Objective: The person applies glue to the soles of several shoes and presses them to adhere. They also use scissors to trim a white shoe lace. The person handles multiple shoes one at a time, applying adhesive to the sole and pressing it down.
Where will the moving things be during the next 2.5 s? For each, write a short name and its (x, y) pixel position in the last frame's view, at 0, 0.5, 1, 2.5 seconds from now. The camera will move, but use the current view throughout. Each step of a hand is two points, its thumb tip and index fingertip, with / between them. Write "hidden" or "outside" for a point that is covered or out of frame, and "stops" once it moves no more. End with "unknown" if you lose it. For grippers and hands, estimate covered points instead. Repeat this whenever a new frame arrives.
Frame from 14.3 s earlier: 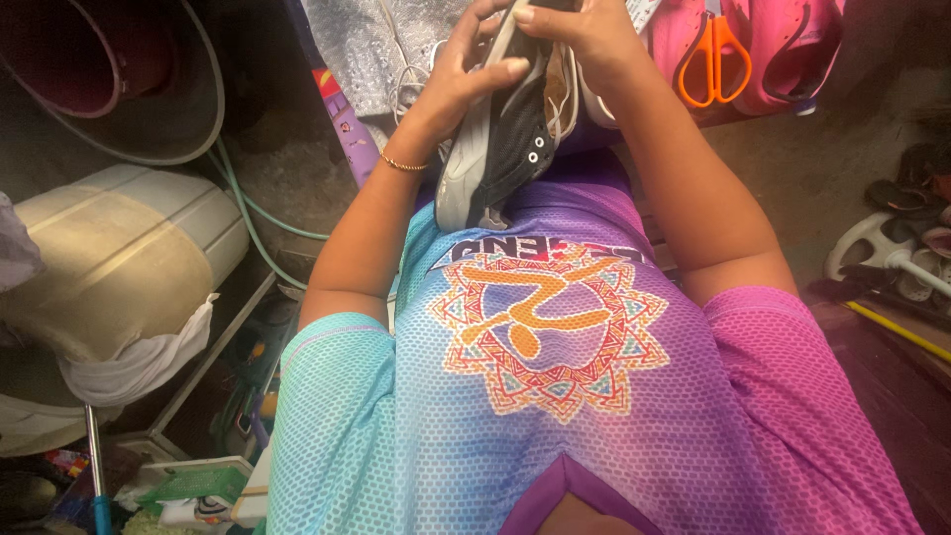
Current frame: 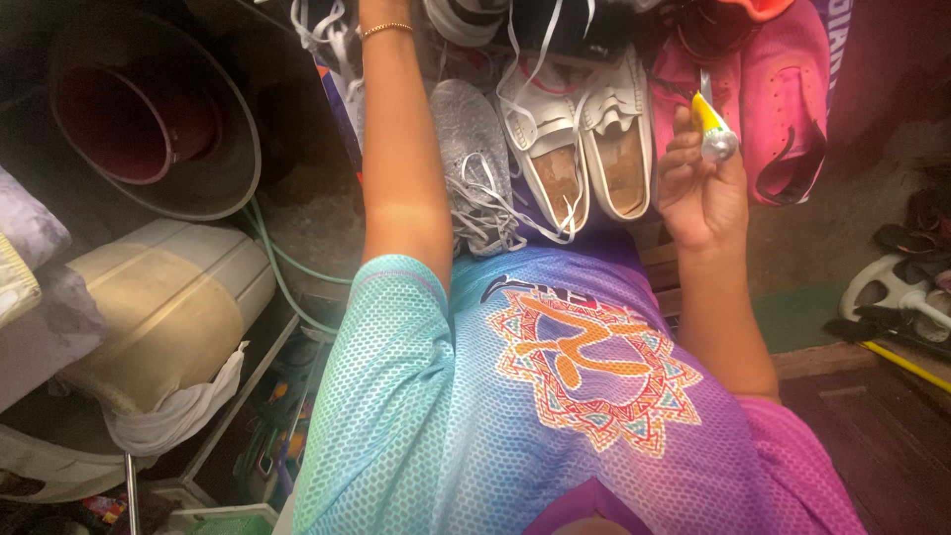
yellow glue tube: (712, 126) (704, 115) (705, 110) (632, 139)
right hand: (733, 138)/(687, 121) (723, 124)/(684, 103) (725, 116)/(679, 107) (658, 128)/(639, 132)

